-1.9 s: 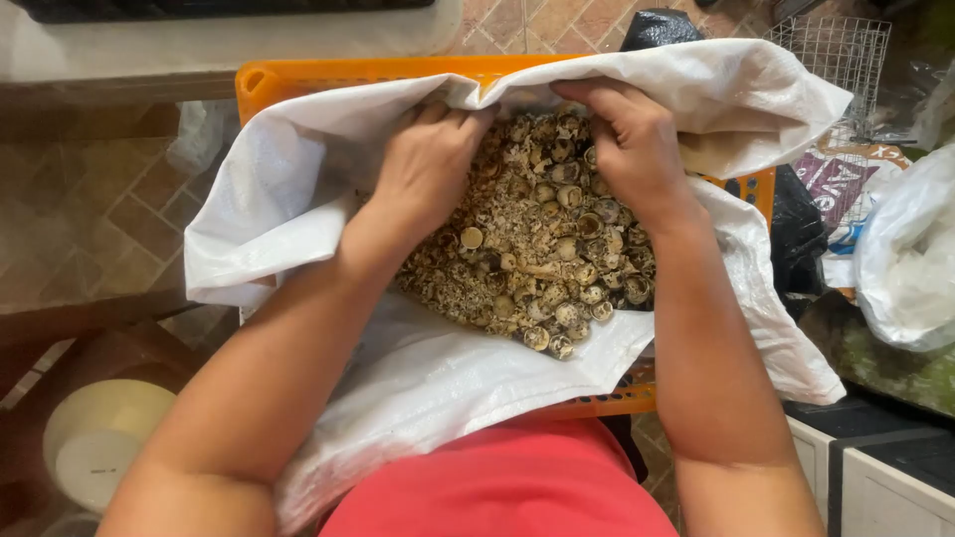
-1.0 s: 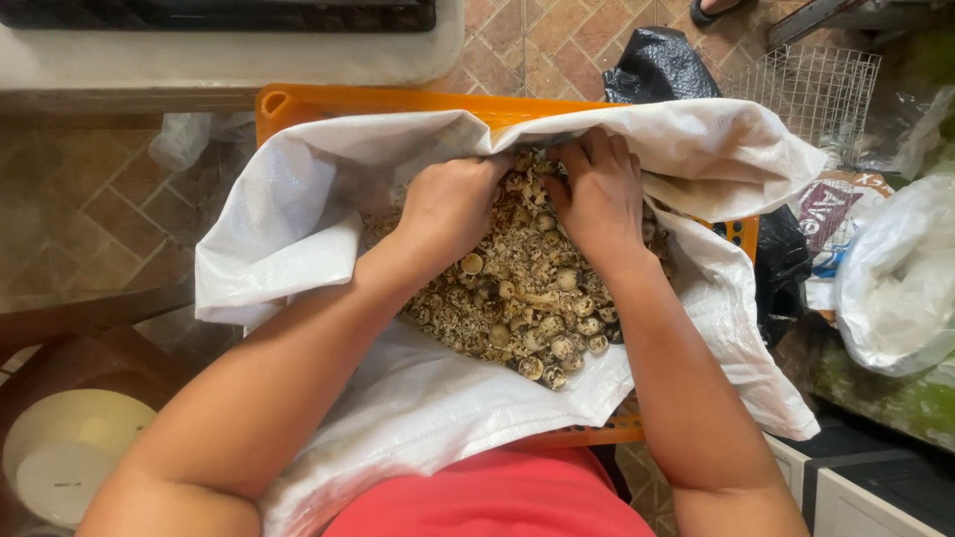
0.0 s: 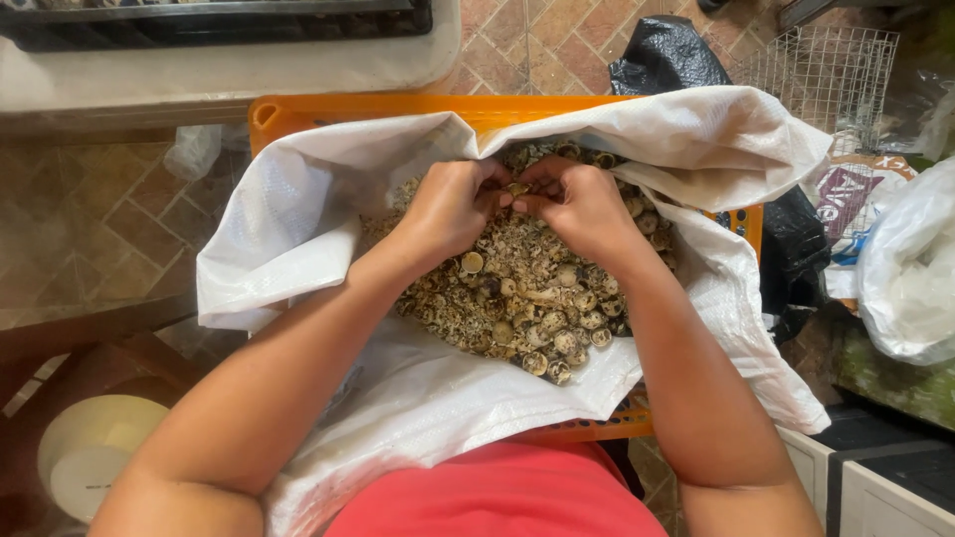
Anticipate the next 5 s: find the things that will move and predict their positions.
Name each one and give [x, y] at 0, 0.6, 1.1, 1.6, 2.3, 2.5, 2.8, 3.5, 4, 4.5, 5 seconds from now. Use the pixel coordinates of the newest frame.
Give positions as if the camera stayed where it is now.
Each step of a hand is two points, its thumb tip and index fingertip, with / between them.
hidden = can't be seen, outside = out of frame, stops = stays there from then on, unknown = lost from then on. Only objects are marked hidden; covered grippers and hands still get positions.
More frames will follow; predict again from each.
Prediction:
left hand: [505, 199]/[507, 187] [496, 207]/[500, 195] [513, 206]/[504, 190] [521, 202]/[514, 196] [506, 205]/[497, 206] [484, 210]/[481, 211] [456, 206]/[476, 210] [470, 199]/[476, 196] [463, 188]/[475, 191] [442, 199]/[470, 196] [437, 196]/[461, 193]
right hand: [511, 203]/[515, 183] [515, 205]/[509, 193] [510, 202]/[512, 188] [516, 206]/[521, 191] [502, 230]/[499, 195] [519, 216]/[515, 198] [506, 220]/[503, 198] [505, 230]/[512, 216] [516, 214]/[518, 214] [494, 208]/[485, 189] [503, 195]/[486, 162]

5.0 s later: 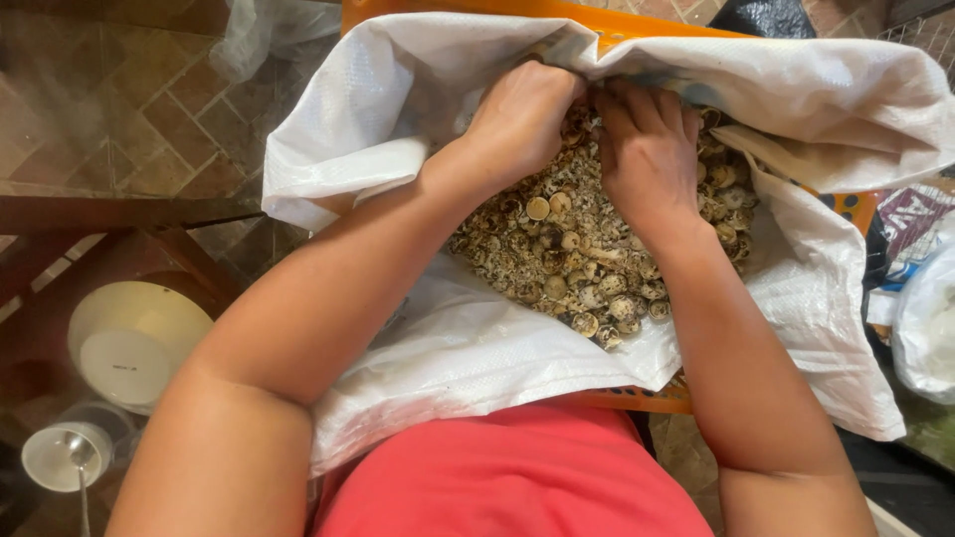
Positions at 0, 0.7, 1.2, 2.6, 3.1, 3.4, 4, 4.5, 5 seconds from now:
left hand: [535, 117]/[561, 120] [554, 148]/[554, 130] [508, 136]/[538, 126] [522, 138]/[548, 146] [569, 151]/[563, 162] [554, 176]/[566, 154] [551, 171]/[553, 164] [585, 136]/[577, 141] [594, 153]/[593, 154]
right hand: [602, 134]/[598, 92] [609, 139]/[610, 104] [596, 142]/[591, 120] [602, 175]/[610, 149] [619, 157]/[610, 130] [600, 166]/[611, 142] [608, 148]/[617, 140] [602, 148]/[596, 126] [610, 142]/[609, 126]

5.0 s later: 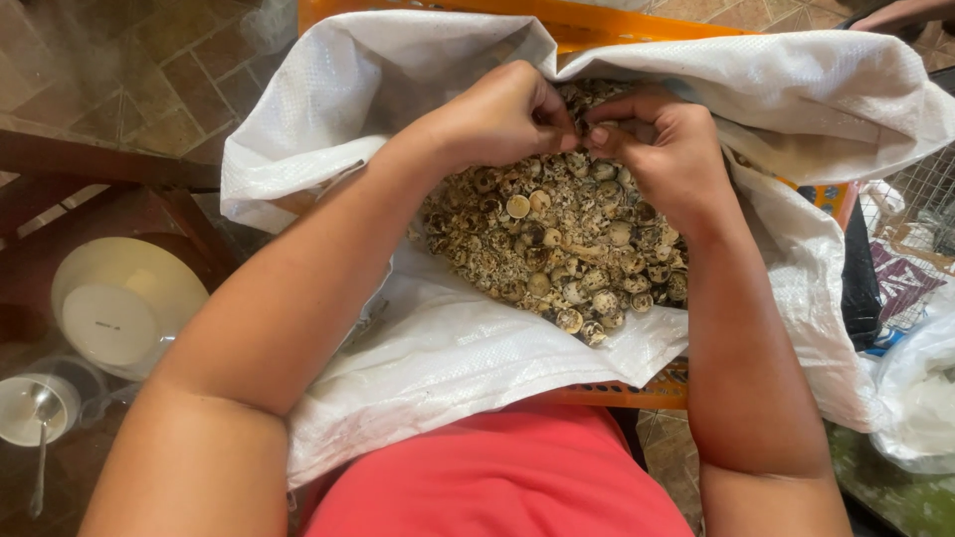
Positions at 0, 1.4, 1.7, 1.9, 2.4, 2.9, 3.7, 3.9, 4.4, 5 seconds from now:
left hand: [572, 148]/[571, 148] [530, 122]/[561, 125] [558, 121]/[564, 130] [537, 122]/[558, 140] [544, 130]/[551, 134] [523, 114]/[568, 101] [537, 120]/[551, 124] [561, 122]/[558, 124] [565, 136]/[560, 136] [567, 137]/[560, 139]
right hand: [587, 136]/[585, 119] [590, 137]/[580, 126] [605, 143]/[573, 121] [602, 142]/[573, 119] [575, 180]/[569, 143] [608, 134]/[584, 109] [627, 145]/[622, 126] [617, 153]/[618, 116] [596, 138]/[586, 120] [587, 150]/[585, 106]

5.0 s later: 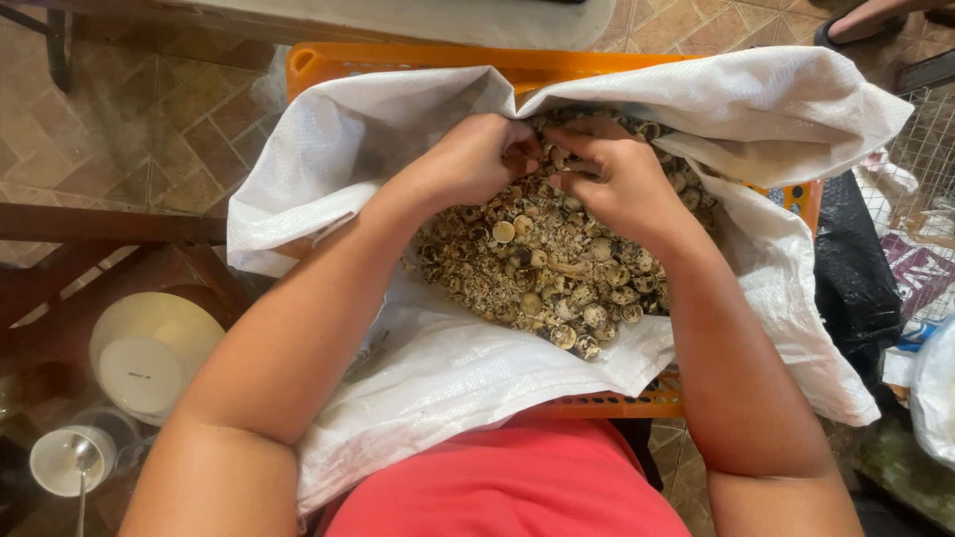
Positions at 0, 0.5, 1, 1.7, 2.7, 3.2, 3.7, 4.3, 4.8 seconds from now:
left hand: [537, 166]/[533, 168] [535, 162]/[534, 164] [534, 166]/[536, 164] [525, 159]/[531, 159] [557, 171]/[552, 150] [529, 161]/[533, 165] [533, 161]/[525, 176] [540, 160]/[533, 182] [535, 173]/[551, 169]
right hand: [554, 177]/[548, 138] [563, 146]/[560, 145] [585, 134]/[602, 162] [550, 164]/[554, 150] [554, 152]/[552, 143] [619, 165]/[608, 164] [573, 152]/[580, 117] [573, 148]/[556, 145] [573, 202]/[581, 163]

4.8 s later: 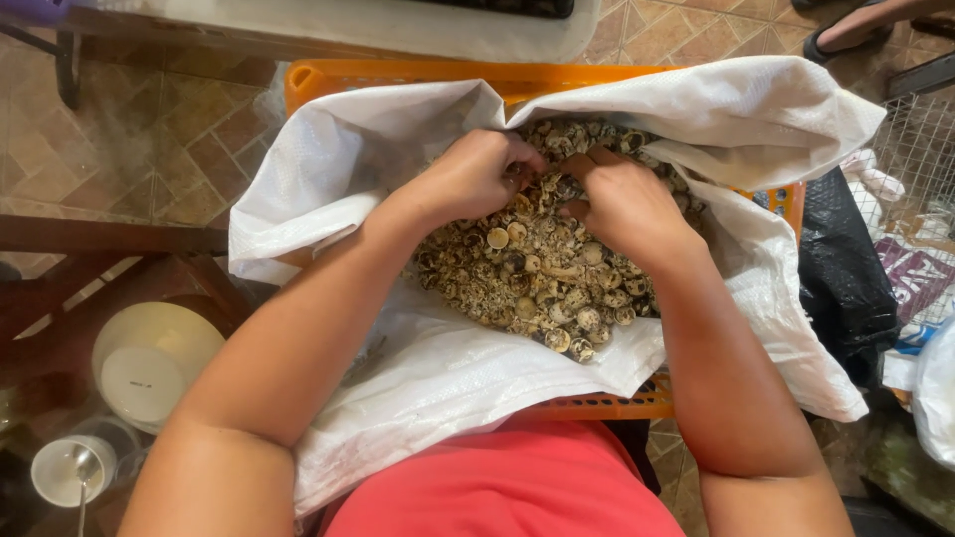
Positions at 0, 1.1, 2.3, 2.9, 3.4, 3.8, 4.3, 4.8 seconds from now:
speckled quail eggshell: hidden hidden [563, 168] [539, 169] [539, 166] [554, 168] hidden hidden
left hand: [526, 181]/[542, 176] [544, 189]/[536, 178] [539, 169]/[536, 164] [537, 181]/[536, 182] [533, 180]/[533, 181] [526, 180]/[529, 176] [535, 175]/[516, 197] [512, 189]/[519, 170]
right hand: [564, 208]/[570, 171] [544, 172]/[542, 176] [563, 171]/[545, 148] [549, 169]/[540, 167] [545, 156]/[541, 160] [549, 167]/[542, 149] [547, 157]/[551, 160] [576, 221]/[577, 222]

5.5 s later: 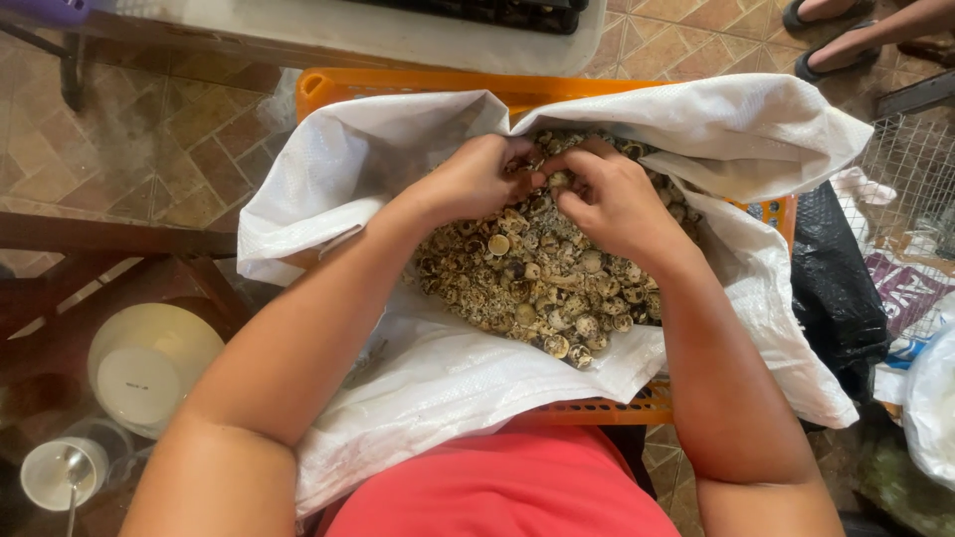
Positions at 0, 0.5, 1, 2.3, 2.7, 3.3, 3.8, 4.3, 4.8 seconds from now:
left hand: [545, 185]/[538, 174] [540, 184]/[524, 188] [539, 175]/[531, 181] [532, 186]/[532, 173] [525, 192]/[526, 187] [535, 223]/[542, 224] [538, 237]/[537, 230] [539, 220]/[552, 206] [549, 199]/[538, 201]
right hand: [562, 199]/[547, 172] [560, 166]/[557, 159] [568, 175]/[546, 158] [555, 241]/[557, 230] [560, 226]/[558, 218] [558, 176]/[567, 157] [574, 188]/[597, 187] [584, 249]/[583, 232] [580, 186]/[559, 184]

